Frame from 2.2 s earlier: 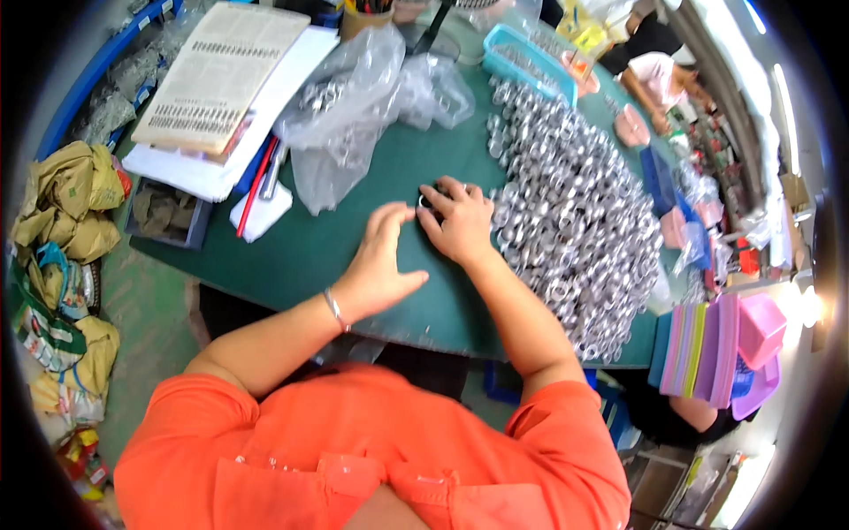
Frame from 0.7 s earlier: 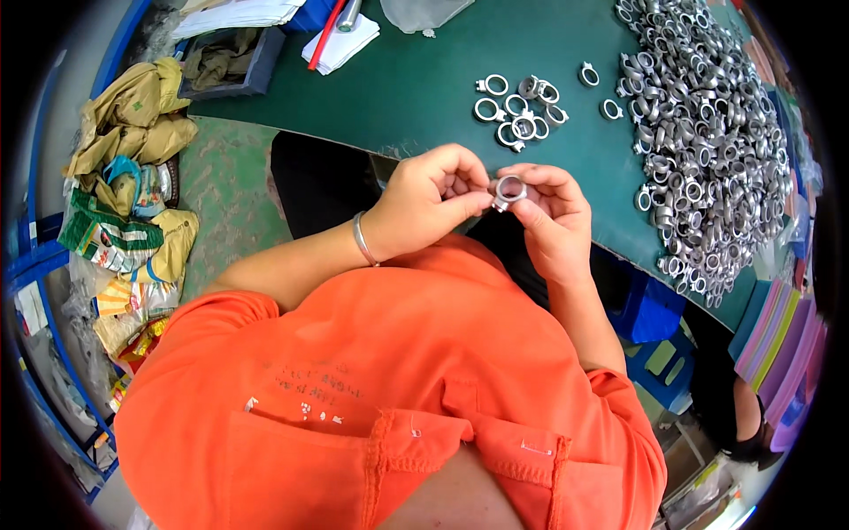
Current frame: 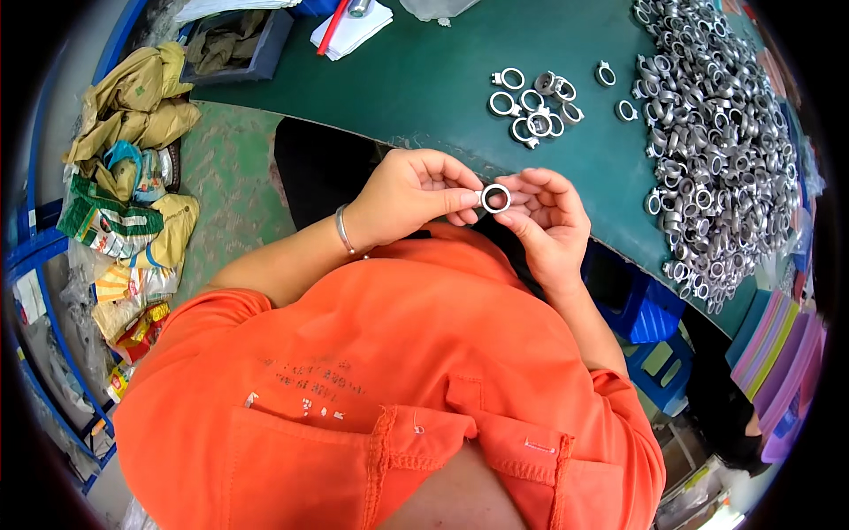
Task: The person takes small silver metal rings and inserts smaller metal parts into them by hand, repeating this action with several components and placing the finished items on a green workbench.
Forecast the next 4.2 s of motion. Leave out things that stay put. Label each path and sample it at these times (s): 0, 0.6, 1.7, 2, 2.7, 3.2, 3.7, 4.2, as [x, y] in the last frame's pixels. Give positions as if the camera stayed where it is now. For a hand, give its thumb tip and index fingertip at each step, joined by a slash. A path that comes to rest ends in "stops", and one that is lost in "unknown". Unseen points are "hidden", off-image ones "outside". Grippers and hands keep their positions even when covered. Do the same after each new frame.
silver metal ring: [539, 125] [539, 125] [535, 135] [525, 157] [499, 189] [489, 179] [492, 194] [500, 192]
left hand: [472, 192]/[478, 186] [478, 203]/[479, 189] [503, 134]/[510, 127] [509, 169]/[513, 164] [470, 195]/[475, 183] [464, 171]/[472, 163] [468, 176]/[480, 173] [479, 188]/[493, 183]
right hand: [505, 215]/[521, 173] [496, 226]/[509, 191] [530, 153]/[540, 148] [536, 165]/[535, 147] [526, 200]/[534, 183] [552, 150]/[559, 139] [488, 210]/[503, 177] [498, 199]/[512, 198]

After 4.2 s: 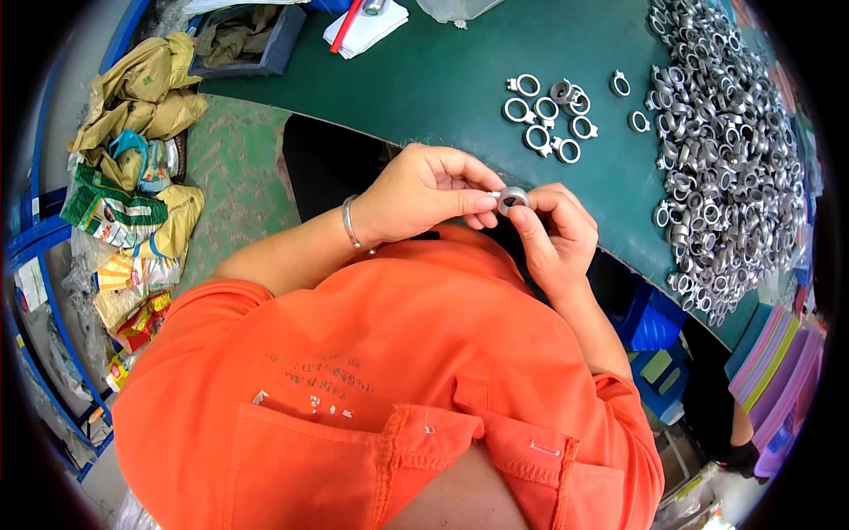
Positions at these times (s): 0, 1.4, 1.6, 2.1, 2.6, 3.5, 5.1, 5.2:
silver metal ring: [568, 151] [528, 185] [523, 189] [469, 194] hidden hidden hidden hidden
silver metal ring: [537, 138] [537, 138] [537, 138] [537, 138] [520, 172] [526, 184] hidden hidden
silver metal ring: [545, 109] [545, 109] [545, 109] [545, 109] [545, 109] [545, 109] [549, 113] [548, 128]
left hand: [491, 194]/[504, 189] [509, 194]/[514, 190] [500, 199]/[508, 194] [462, 201]/[464, 190] [505, 180]/[511, 174] [497, 163]/[509, 163] [513, 70]/[522, 62] [505, 110]/[515, 105]
right hand: [509, 205]/[522, 205] [542, 189]/[538, 175] [526, 198]/[531, 172] [538, 176]/[541, 162] [521, 188]/[520, 179] [515, 205]/[561, 183] [544, 134]/[550, 122] [542, 142]/[550, 134]

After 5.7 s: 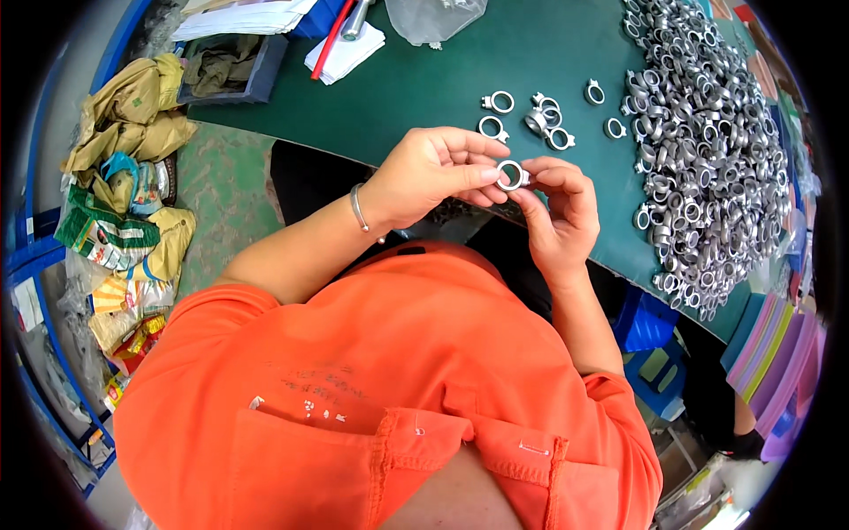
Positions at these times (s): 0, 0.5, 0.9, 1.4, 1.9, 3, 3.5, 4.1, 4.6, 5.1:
silver metal ring: [492, 127] [492, 127] [492, 127] [487, 177] [489, 186] [493, 197] [481, 170] hidden hidden hidden
silver metal ring: [500, 102] [500, 102] [500, 102] [500, 102] [500, 102] [500, 102] [500, 102] [500, 102] [495, 166] [499, 184]
left hand: [490, 163]/[503, 151] [488, 190]/[492, 167] [469, 164]/[470, 153] [475, 196]/[478, 183] [471, 194]/[480, 186] [469, 181]/[480, 180] [468, 170]/[475, 153] [462, 12]/outside [478, 164]/[489, 153] [489, 197]/[495, 187]
right hand: [515, 191]/[535, 174] [515, 187]/[517, 178] [493, 147]/[495, 137] [491, 193]/[494, 166] [482, 204]/[495, 171] [484, 205]/[498, 179] [484, 209]/[498, 179] [509, 123]/[513, 110] [485, 173]/[517, 146] [499, 195]/[507, 185]

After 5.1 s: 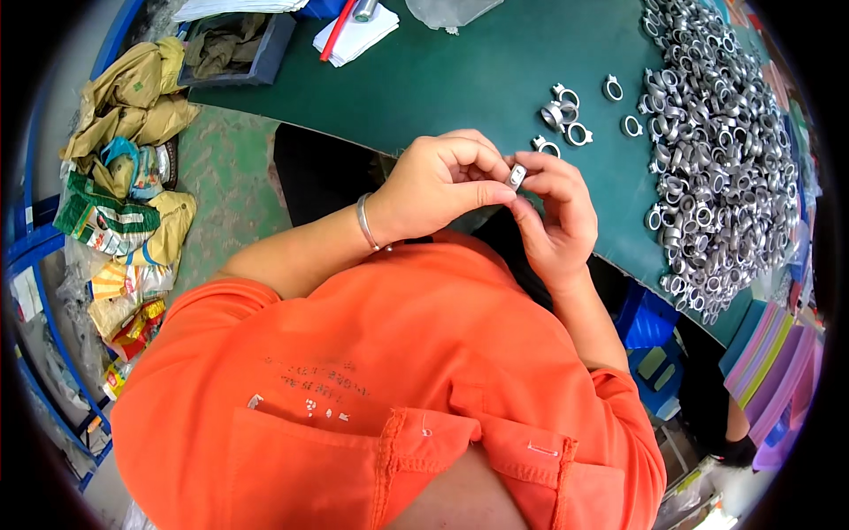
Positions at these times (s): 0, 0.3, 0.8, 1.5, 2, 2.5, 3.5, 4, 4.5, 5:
silver metal ring: [548, 150] [548, 150] [548, 153] [521, 196] hidden hidden hidden hidden hidden hidden
silver metal ring: [552, 117] [552, 117] [552, 117] [552, 117] [552, 117] [509, 174] [461, 206] hidden hidden hidden
silver metal ring: [578, 134] [578, 134] [578, 134] [578, 134] [578, 134] [578, 134] [577, 133] [522, 175] [502, 196] hidden
silver metal ring: [566, 113] [566, 113] [566, 113] [566, 113] [566, 113] [566, 113] [566, 113] [566, 113] [566, 113] [545, 127]
left hand: [504, 190]/[510, 180] [489, 198]/[496, 194] [469, 181]/[470, 168] [484, 190]/[484, 173] [454, 203]/[455, 197] [502, 177]/[507, 173] [461, 204]/[466, 197] [509, 192]/[514, 182] [475, 180]/[477, 163] [481, 180]/[485, 166]
right hand: [514, 188]/[524, 178] [516, 188]/[512, 172] [547, 166]/[551, 159] [527, 208]/[547, 169] [551, 145]/[560, 137] [525, 175]/[530, 157] [578, 149]/[585, 137] [517, 194]/[524, 185] [505, 216]/[507, 205] [545, 133]/[559, 129]

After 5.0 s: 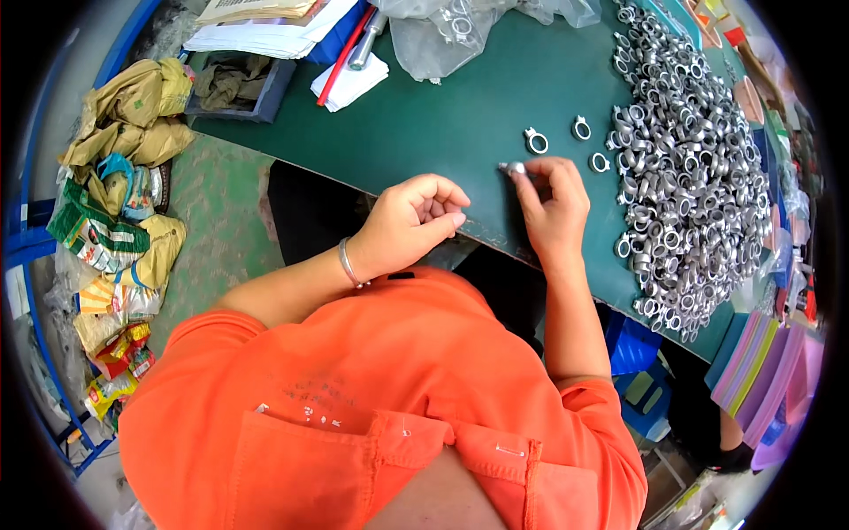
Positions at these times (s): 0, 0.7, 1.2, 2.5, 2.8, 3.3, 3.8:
silver metal ring: [515, 170] [475, 221] hidden hidden hidden hidden hidden
silver metal ring: [600, 163] [600, 163] [600, 163] hidden hidden [517, 202] [488, 233]
left hand: [458, 219]/[463, 206] [468, 229]/[472, 223] [447, 220]/[445, 211] [442, 209]/[434, 202] [440, 214]/[437, 207] [466, 217]/[472, 209] [475, 243]/[478, 236]
right hand: [518, 174]/[531, 169] [498, 206]/[486, 200] [536, 154]/[544, 145] [557, 144]/[571, 118] [516, 185]/[512, 161] [513, 216]/[520, 208] [499, 233]/[497, 209]

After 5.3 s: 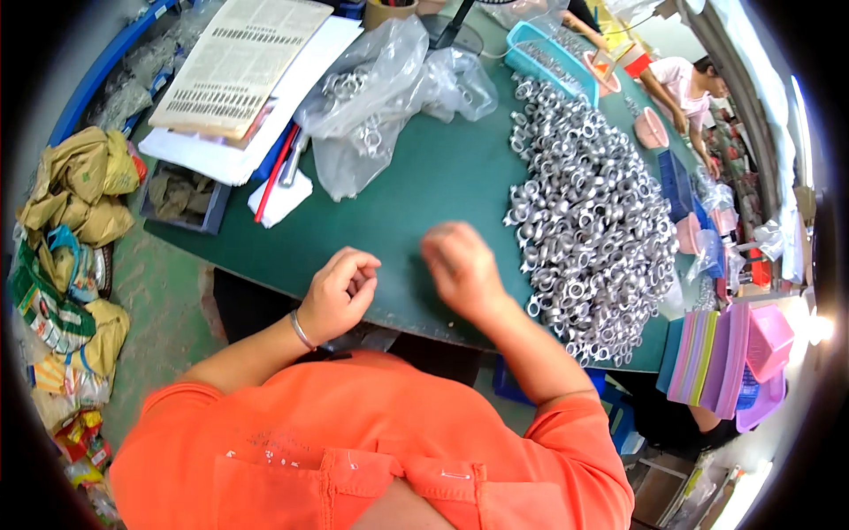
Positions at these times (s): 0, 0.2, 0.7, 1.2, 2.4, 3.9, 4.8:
left hand: [371, 279]/[374, 266] [374, 281]/[375, 267] [365, 278]/[365, 270] [367, 274]/[367, 266] [368, 275]/[370, 260] [421, 333]/[422, 326] [378, 315]/[377, 310]
right hand: [432, 254]/[431, 246] [495, 155]/[500, 144] [494, 141]/[511, 139] [490, 211]/[508, 186] [498, 291]/[527, 273] [446, 311]/[434, 301] [440, 307]/[443, 296]

